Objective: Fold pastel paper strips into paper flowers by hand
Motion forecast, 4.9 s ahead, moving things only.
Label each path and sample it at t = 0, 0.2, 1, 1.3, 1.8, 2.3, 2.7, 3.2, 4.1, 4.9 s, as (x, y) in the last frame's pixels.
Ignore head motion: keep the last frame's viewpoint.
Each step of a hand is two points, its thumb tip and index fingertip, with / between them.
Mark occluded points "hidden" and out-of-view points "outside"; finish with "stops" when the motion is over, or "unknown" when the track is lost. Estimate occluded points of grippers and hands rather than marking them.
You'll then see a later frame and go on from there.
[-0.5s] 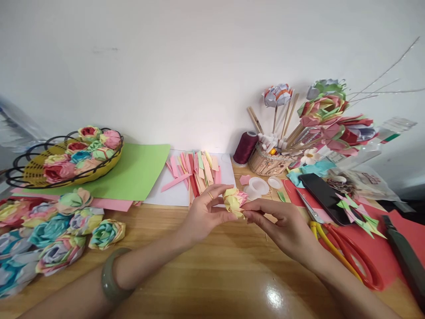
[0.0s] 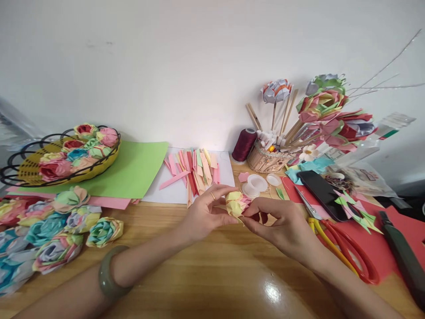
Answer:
yellow and pink paper flower: (237, 204) (234, 200) (230, 197) (231, 200) (233, 206) (228, 199) (228, 199) (228, 200) (226, 202) (230, 199)
left hand: (240, 223)/(241, 191) (239, 218)/(236, 189) (237, 215)/(228, 188) (237, 220)/(225, 191) (243, 232)/(230, 198) (239, 217)/(224, 188) (241, 220)/(232, 185) (240, 222)/(231, 183) (230, 214)/(231, 181) (235, 211)/(231, 179)
right hand: (245, 216)/(247, 223) (246, 211)/(243, 216) (254, 210)/(248, 206) (247, 216)/(238, 213) (243, 220)/(242, 216) (245, 215)/(240, 213) (246, 223)/(237, 218) (249, 246)/(241, 249) (241, 216)/(235, 213) (242, 210)/(240, 212)

